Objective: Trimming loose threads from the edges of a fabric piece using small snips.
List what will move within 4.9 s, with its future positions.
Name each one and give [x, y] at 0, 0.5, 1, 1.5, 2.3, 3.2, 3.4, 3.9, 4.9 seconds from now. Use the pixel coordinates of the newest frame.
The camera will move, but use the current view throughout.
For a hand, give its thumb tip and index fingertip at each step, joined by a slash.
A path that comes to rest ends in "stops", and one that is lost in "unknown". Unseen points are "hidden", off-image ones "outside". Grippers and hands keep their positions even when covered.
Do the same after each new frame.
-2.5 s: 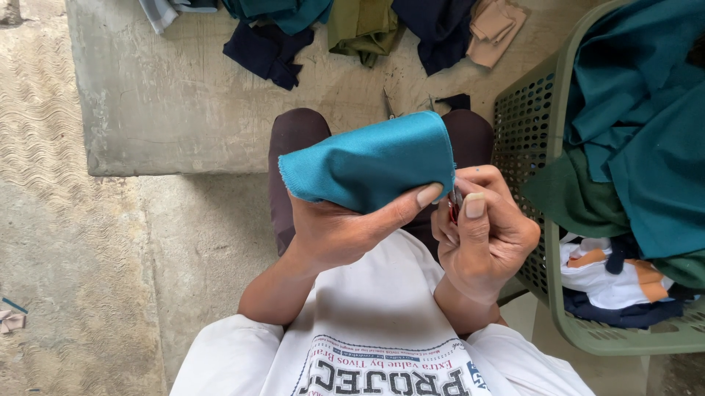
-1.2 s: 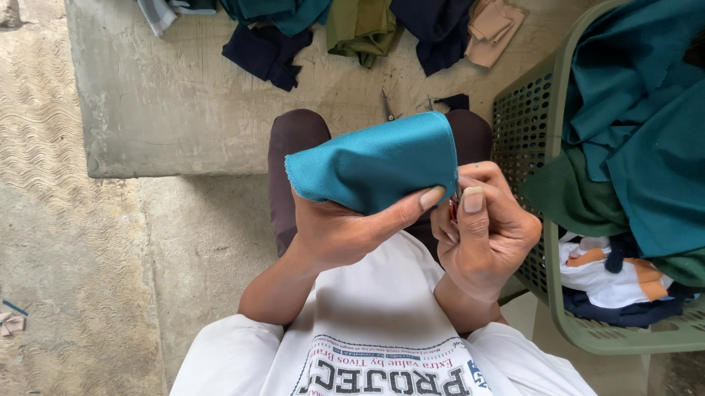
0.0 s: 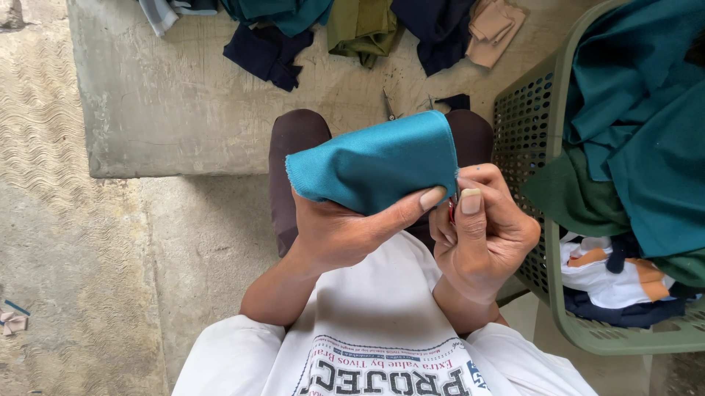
teal fabric piece: [377, 163] [379, 165] [381, 166] [384, 168] [387, 170] [391, 170] [392, 169] [393, 171] [387, 166]
right hand: [465, 200]/[453, 189] [470, 202]/[450, 193] [475, 201]/[455, 197] [473, 200]/[452, 188] [474, 199]/[452, 197] [480, 198]/[456, 201] [481, 201]/[458, 199] [476, 200]/[456, 204] [474, 202]/[458, 181]

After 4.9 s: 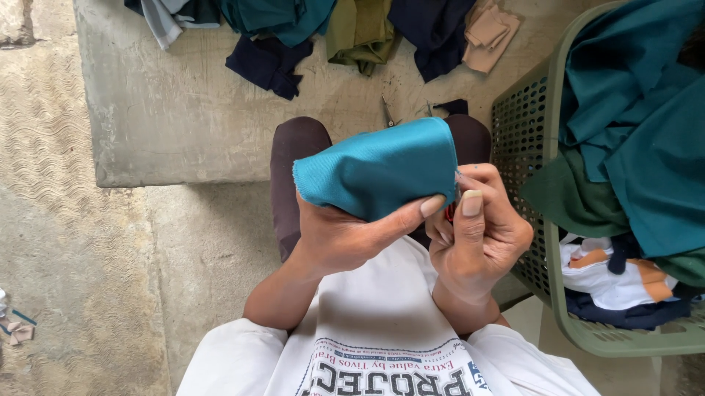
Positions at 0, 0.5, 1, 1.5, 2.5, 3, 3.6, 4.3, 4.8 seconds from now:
teal fabric piece: [380, 168] [389, 173] [392, 173] [391, 173] [396, 174] [398, 176] [402, 177] [389, 166] [391, 165]
red-handled thread snips: [452, 208] [458, 212] [461, 211] [460, 211] [463, 213] [464, 216] [463, 224] [456, 210] [455, 211]
left hand: [422, 211]/[405, 167] [432, 215]/[417, 174] [435, 215]/[419, 174] [435, 216]/[419, 176] [437, 220]/[423, 177] [439, 223]/[425, 180] [438, 226]/[428, 179] [426, 206]/[415, 188] [425, 206]/[416, 192]
right hand: [467, 202]/[452, 183] [475, 199]/[453, 204] [476, 201]/[458, 204] [477, 199]/[455, 195] [479, 198]/[456, 205] [483, 198]/[459, 204] [484, 198]/[461, 202] [473, 205]/[454, 186] [470, 205]/[449, 206]

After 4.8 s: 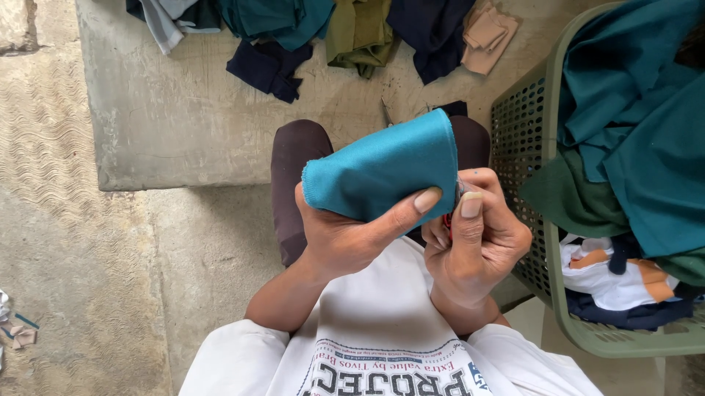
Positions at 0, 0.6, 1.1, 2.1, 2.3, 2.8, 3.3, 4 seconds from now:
teal fabric piece: [387, 166] [387, 166] [389, 169] [391, 170] [392, 170] [389, 167] [391, 175] [370, 184]
red-handled thread snips: [452, 211] [454, 211] [454, 213] [458, 216] [455, 218] [452, 214] [485, 211] [488, 207]
right hand: [467, 205]/[446, 206] [470, 208]/[449, 207] [468, 207]/[449, 204] [479, 207]/[449, 210] [473, 209]/[449, 206] [470, 209]/[449, 187] [449, 198]/[450, 199] [454, 195]/[452, 192]

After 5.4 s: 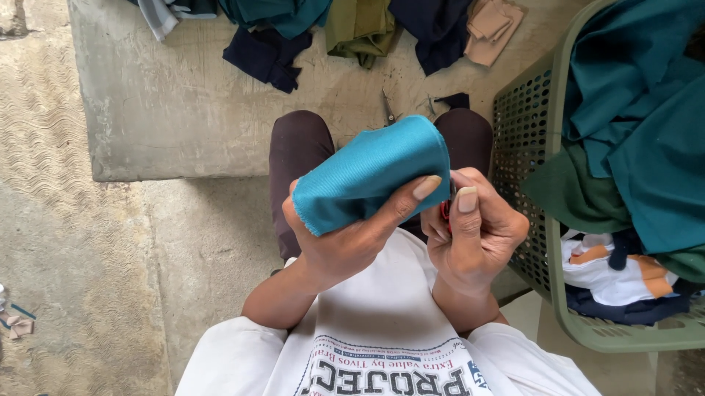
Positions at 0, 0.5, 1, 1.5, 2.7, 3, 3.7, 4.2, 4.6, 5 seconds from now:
teal fabric piece: [372, 172] [375, 176] [377, 177] [383, 179] [380, 177] [381, 177] [386, 180] [390, 182] stops
left hand: [422, 191]/[399, 157] [431, 194]/[405, 164] [433, 192]/[406, 162] [433, 200]/[405, 163] [432, 197]/[405, 163] [431, 198]/[405, 165] [438, 200]/[411, 166] [440, 204]/[413, 167] stops
right hand: [462, 201]/[449, 177] [463, 200]/[446, 186] [466, 202]/[451, 187] [469, 199]/[448, 195] [468, 194]/[445, 194] [466, 197]/[443, 192] [471, 198]/[447, 203] [469, 195]/[447, 201] [474, 198]/[452, 205] [472, 198]/[451, 198]

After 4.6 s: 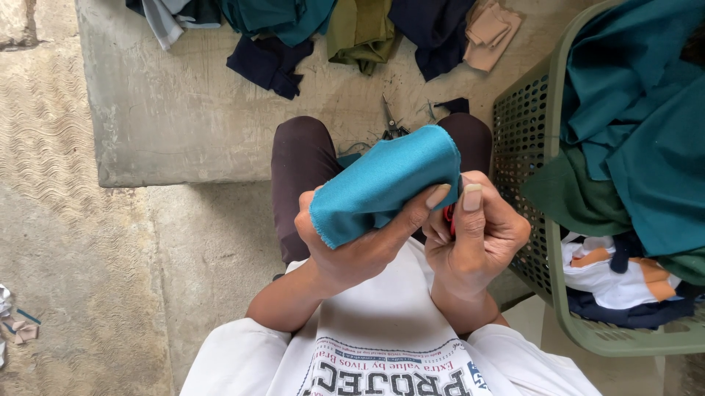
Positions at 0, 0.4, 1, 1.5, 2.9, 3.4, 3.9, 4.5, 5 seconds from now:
teal fabric piece: [386, 181] [387, 184] [389, 186] [392, 187] [346, 166] [347, 181] [376, 175] [359, 172] [379, 219]
red-handled thread snips: [452, 210] [450, 213] [454, 212] [454, 216] [516, 183] [451, 212] [408, 199] [447, 211] [453, 187]
left hand: [434, 203]/[408, 171] [438, 205]/[408, 172] [435, 204]/[411, 173] [435, 207]/[412, 169] [392, 190]/[355, 203] [399, 200]/[379, 180] [252, 77]/[396, 68] [285, 64]/[398, 65] [342, 211]/[379, 204]
right hand: [468, 199]/[447, 205] [467, 198]/[446, 199] [472, 199]/[448, 205] [469, 194]/[444, 208] [483, 162]/[474, 155] [423, 200]/[413, 197] [370, 189]/[386, 197] [409, 212]/[412, 206] [412, 177]/[424, 176]

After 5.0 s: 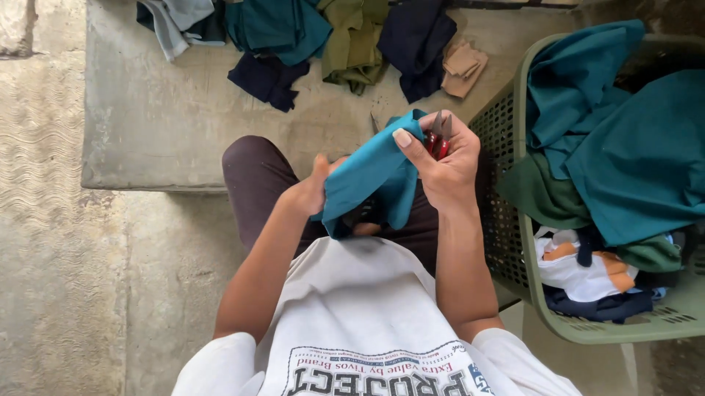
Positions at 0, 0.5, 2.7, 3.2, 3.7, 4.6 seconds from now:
teal fabric piece: [370, 176] [358, 157] hidden hidden [153, 110] [274, 147]
red-handled thread snips: [438, 139] [446, 130] [486, 100] [396, 128] [362, 141] [400, 139]
left hand: [335, 165]/[369, 168] [337, 124]/[327, 162] unknown
right hand: [401, 130]/[411, 130] [408, 148]/[431, 132] [455, 103]/[458, 109] [371, 132]/[374, 113] [344, 165]/[352, 153] [364, 152]/[363, 142]

